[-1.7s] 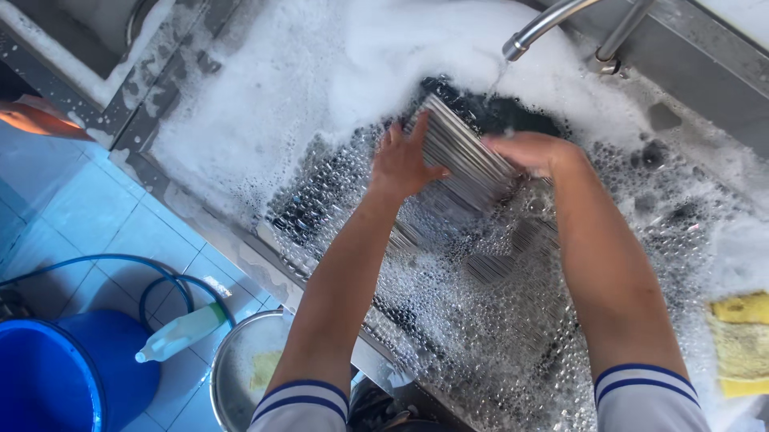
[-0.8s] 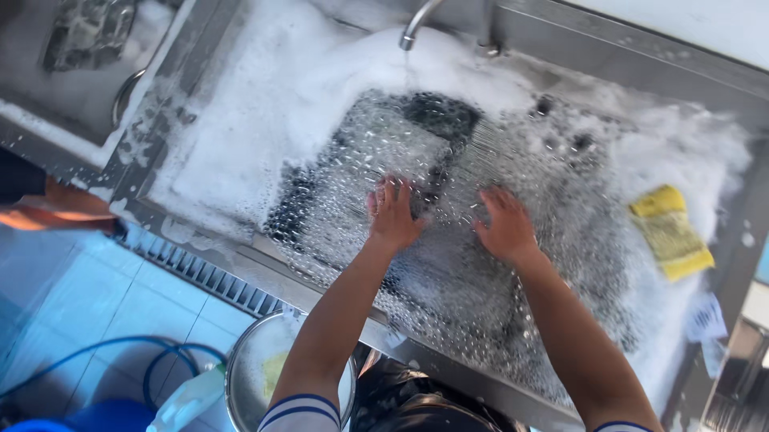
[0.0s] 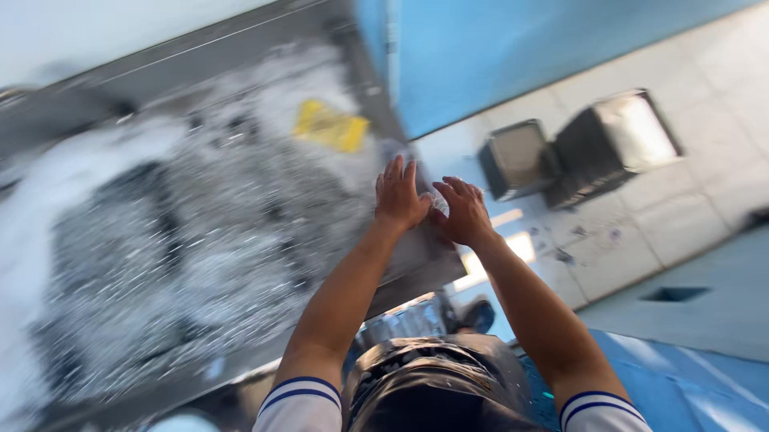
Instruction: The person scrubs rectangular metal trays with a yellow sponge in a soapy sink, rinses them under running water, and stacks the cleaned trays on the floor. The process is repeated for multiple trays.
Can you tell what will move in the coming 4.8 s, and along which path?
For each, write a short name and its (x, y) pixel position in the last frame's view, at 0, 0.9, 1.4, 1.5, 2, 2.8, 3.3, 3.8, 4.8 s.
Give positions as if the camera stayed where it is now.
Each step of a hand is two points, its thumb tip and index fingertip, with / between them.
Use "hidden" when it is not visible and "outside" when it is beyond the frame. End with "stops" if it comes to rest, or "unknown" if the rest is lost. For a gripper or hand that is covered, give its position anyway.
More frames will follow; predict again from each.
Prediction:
stack of rectangular metal trays: (634, 130) (634, 130) (580, 53) (577, 57) (581, 67) (573, 89) (577, 90) (595, 35) (296, 15)
left hand: (429, 197)/(410, 161) (538, 162)/(511, 155) (549, 160)/(532, 158) (551, 159)/(535, 154) (551, 169)/(543, 166) (554, 178)/(539, 176) (561, 175)/(550, 176) (547, 163)/(533, 162) (382, 240)/(348, 230)
right hand: (435, 212)/(436, 183) (577, 163)/(593, 151) (580, 149)/(588, 147) (585, 149)/(590, 149) (608, 152)/(610, 145) (602, 168)/(600, 161) (615, 160)/(610, 159) (610, 152)/(602, 154) (459, 145)/(439, 138)

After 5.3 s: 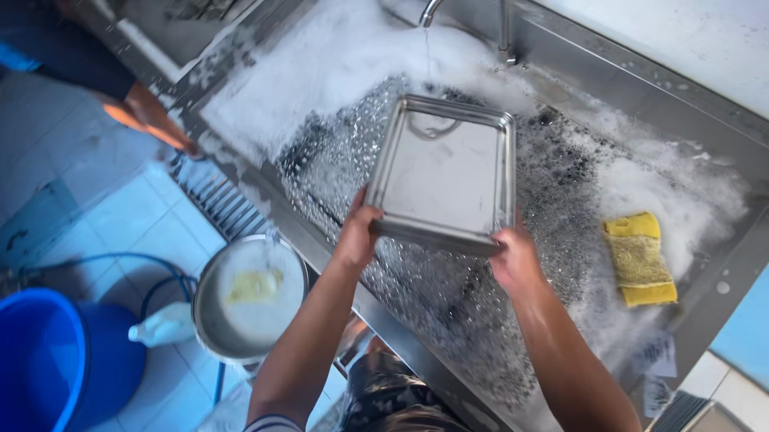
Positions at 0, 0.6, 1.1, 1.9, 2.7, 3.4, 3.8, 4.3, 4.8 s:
stack of rectangular metal trays: (443, 173) (419, 33) (443, 18) (443, 36) (441, 38) (436, 48) (435, 52) (425, 55) (425, 56)
left hand: (377, 212)/(374, 184) (401, 51)/(400, 45) (431, 57)/(422, 43) (418, 98)/(410, 90) (437, 77)/(425, 69) (422, 111)/(424, 74) (419, 125)/(431, 88) (419, 110)/(405, 115) (418, 101)/(398, 118)
right hand: (497, 236)/(497, 196) (484, 106)/(495, 108) (465, 107)/(501, 87) (471, 112)/(498, 92) (457, 119)/(467, 125) (474, 128)/(471, 130) (474, 122)/(474, 134) (440, 104)/(450, 117) (437, 108)/(437, 134)

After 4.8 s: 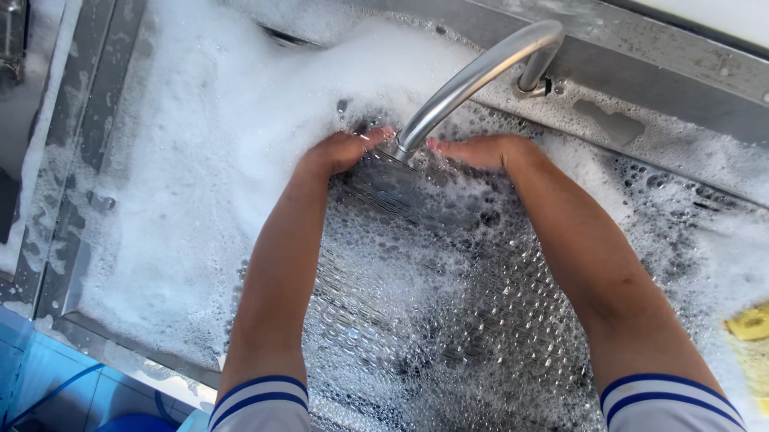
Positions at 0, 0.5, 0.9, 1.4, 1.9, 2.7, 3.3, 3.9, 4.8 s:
stack of rectangular metal trays: (415, 178) (417, 181) (430, 191) (533, 352) stops
left hand: (387, 133)/(361, 146) (387, 134)/(384, 135) (370, 152)/(381, 114) (526, 281)/(558, 238) outside outside/(764, 293) (747, 330)/(727, 312) (726, 333)/(711, 321) outside
right hand: (430, 145)/(434, 156) (433, 152)/(436, 155) (463, 148)/(464, 137) (590, 359)/(588, 319) outside (765, 390)/(753, 380) outside outside outside

